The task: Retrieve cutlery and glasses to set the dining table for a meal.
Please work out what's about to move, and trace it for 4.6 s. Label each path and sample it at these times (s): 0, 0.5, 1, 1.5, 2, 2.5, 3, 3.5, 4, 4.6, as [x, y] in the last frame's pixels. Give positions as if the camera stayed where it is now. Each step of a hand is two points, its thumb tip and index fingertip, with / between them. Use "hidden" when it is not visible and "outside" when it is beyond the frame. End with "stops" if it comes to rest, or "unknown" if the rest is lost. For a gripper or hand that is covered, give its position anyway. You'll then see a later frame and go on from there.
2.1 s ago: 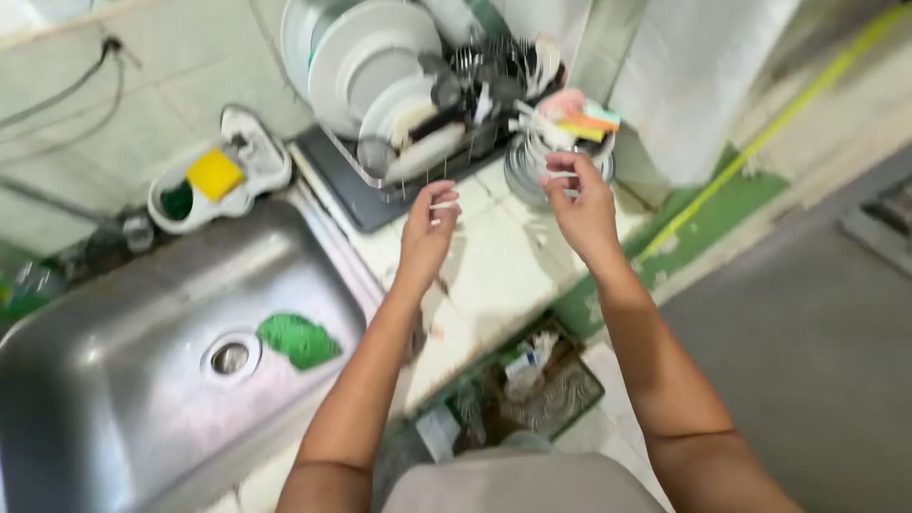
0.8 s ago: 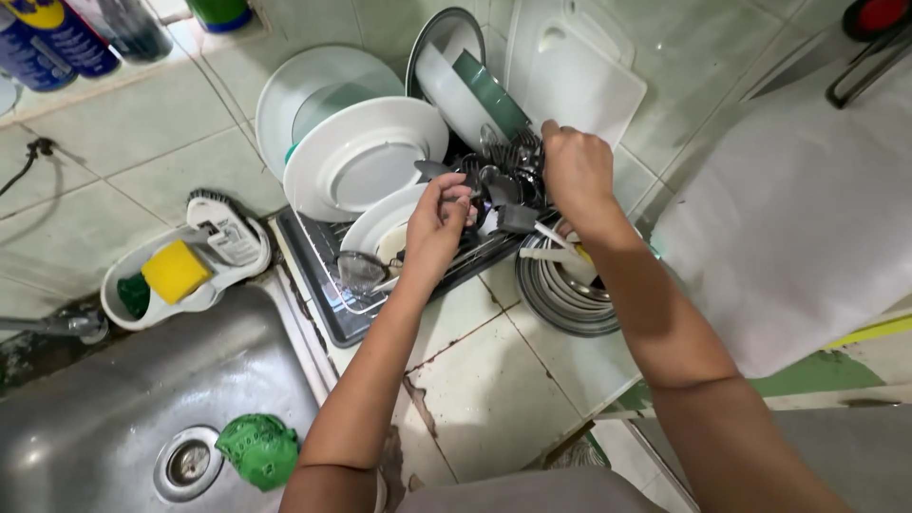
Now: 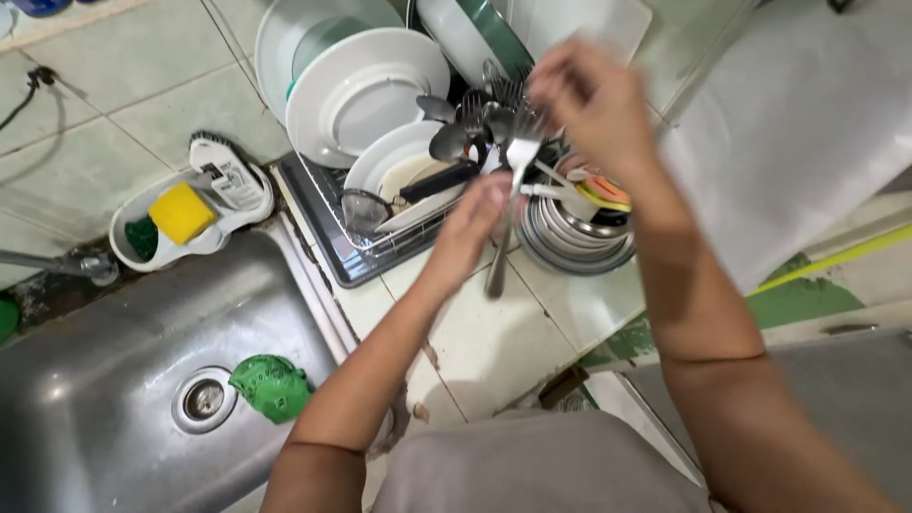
steel fork: [513, 200] [458, 258] [457, 235] [450, 233] [451, 233] [436, 238] [471, 296] [503, 335] outside outside
steel spoon: hidden hidden hidden hidden hidden [564, 55] [505, 288] [528, 341] outside outside
left hand: [494, 193]/[513, 184] [462, 256]/[477, 253] [461, 227]/[479, 224] [455, 225]/[471, 222] [456, 224]/[473, 220] [438, 228]/[456, 225] [481, 285]/[491, 284] [517, 329]/[535, 315] outside outside
right hand: [548, 83]/[545, 82] [548, 104]/[551, 94] [525, 123]/[505, 109] [529, 114]/[510, 103] [526, 102]/[528, 96] outside [504, 214]/[498, 214] [536, 293]/[537, 284] outside outside

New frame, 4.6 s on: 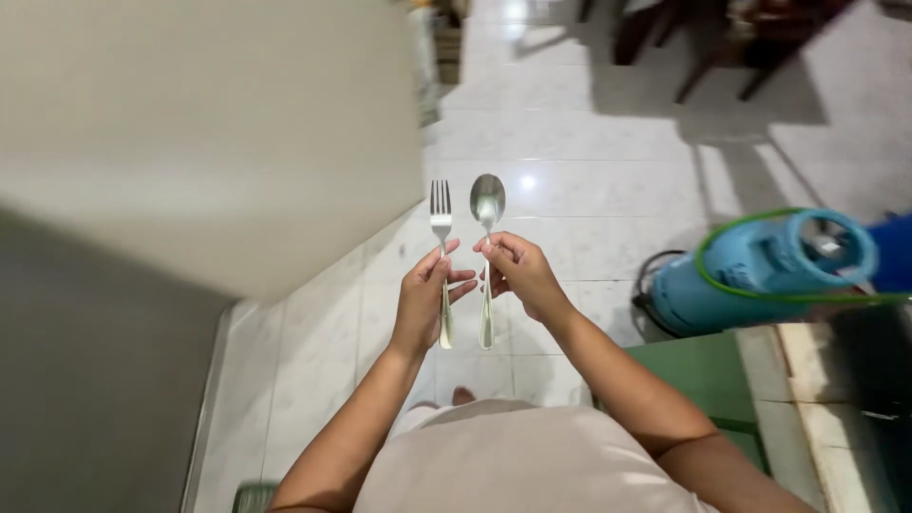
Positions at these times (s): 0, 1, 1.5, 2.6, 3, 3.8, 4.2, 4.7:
steel fork: [443, 262] outside outside outside outside outside outside outside
steel spoon: [487, 259] outside outside outside outside outside outside outside
left hand: [445, 257]/[459, 243] outside outside outside outside outside outside outside
right hand: [487, 245]/[476, 251] outside outside outside outside outside outside outside

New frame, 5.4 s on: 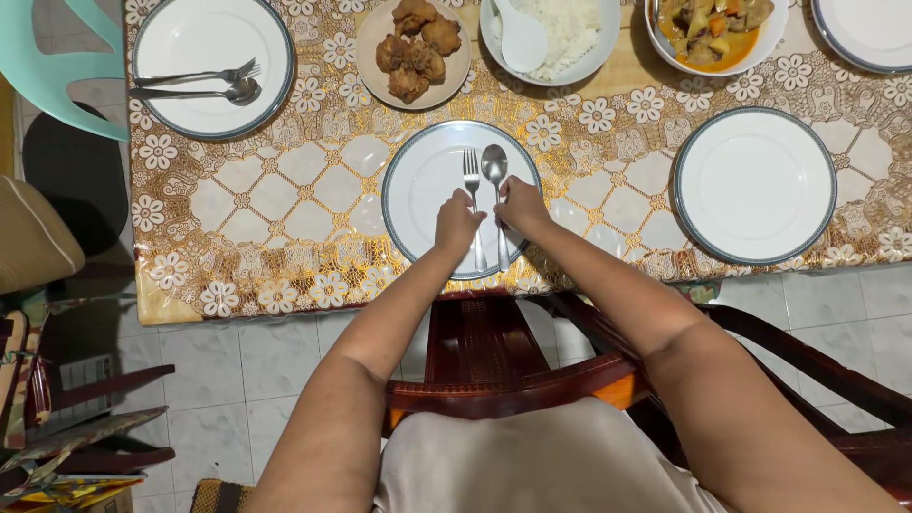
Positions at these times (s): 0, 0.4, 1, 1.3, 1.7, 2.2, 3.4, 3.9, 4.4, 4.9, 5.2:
steel fork: [475, 209] [479, 211] [495, 209] [495, 209] hidden hidden hidden hidden hidden hidden hidden
steel spoon: [497, 207] [503, 208] [521, 206] [521, 206] hidden hidden hidden hidden hidden hidden hidden
left hand: [486, 215]/[469, 205] [490, 211]/[472, 198] [736, 356]/[753, 339] outside outside outside outside outside outside outside outside
right hand: [495, 207]/[503, 195] [504, 203]/[517, 188] [810, 424]/[823, 413] outside outside outside outside outside outside outside outside

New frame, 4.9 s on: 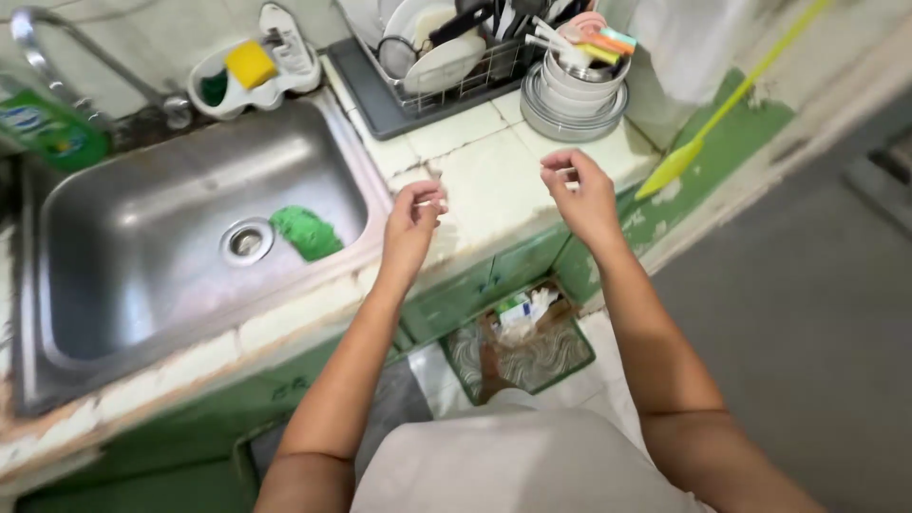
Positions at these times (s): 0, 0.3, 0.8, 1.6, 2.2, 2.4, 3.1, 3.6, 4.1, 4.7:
steel fork: hidden hidden hidden outside [491, 56] [489, 55] [471, 53] [484, 92] [501, 108] [624, 310]
steel spoon: hidden hidden hidden hidden hidden hidden outside [499, 80] [515, 106] [649, 358]
left hand: [435, 202]/[437, 187] [453, 95]/[453, 82] [478, 5]/outside outside [494, 63]/[509, 61] [492, 63]/[508, 60] [474, 62]/[490, 59] [487, 92]/[501, 85] [507, 111]/[524, 108] [622, 310]/[622, 332]
right hand: [545, 186]/[548, 176] [552, 43]/[554, 37] outside outside outside outside outside [500, 19]/[498, 12] [517, 100]/[512, 108] [661, 355]/[643, 353]

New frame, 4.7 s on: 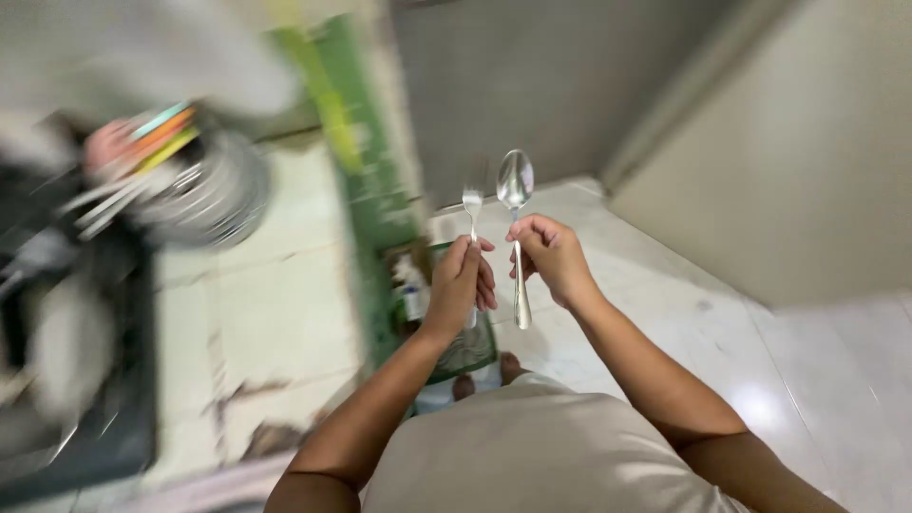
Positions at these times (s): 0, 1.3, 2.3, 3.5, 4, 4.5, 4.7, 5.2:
steel fork: [473, 242] outside outside outside outside outside outside outside
steel spoon: [517, 237] outside outside outside outside outside outside outside
left hand: [474, 245]/[491, 251] outside outside outside outside outside outside outside
right hand: [518, 227]/[511, 239] outside outside outside outside outside outside outside

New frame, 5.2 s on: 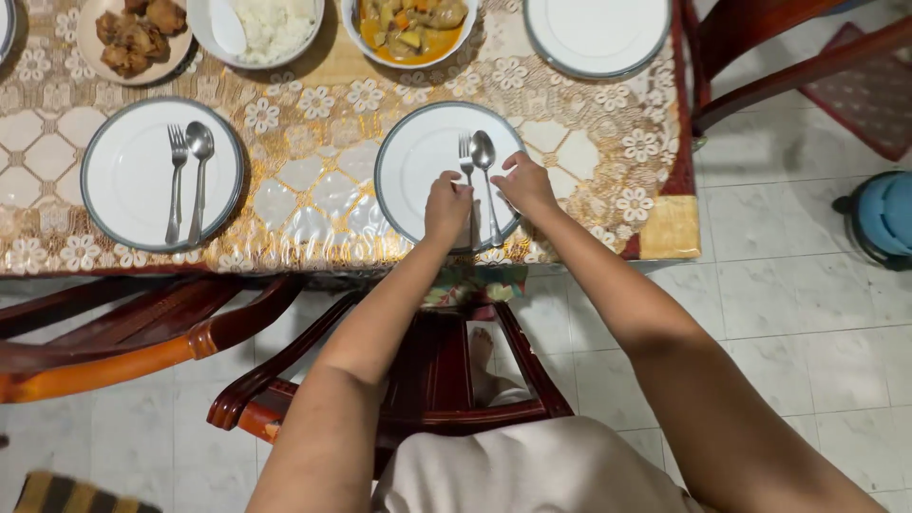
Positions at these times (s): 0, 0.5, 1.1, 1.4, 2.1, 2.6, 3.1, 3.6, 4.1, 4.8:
steel fork: [469, 190] [484, 225] hidden hidden hidden hidden hidden hidden hidden hidden
steel spoon: [489, 188] [500, 218] hidden hidden hidden hidden hidden hidden hidden hidden
left hand: [471, 189]/[459, 177] [670, 268]/[672, 249] outside outside outside outside outside outside outside outside
right hand: [492, 183]/[507, 171] [766, 316]/[784, 300] outside outside outside outside outside outside outside outside

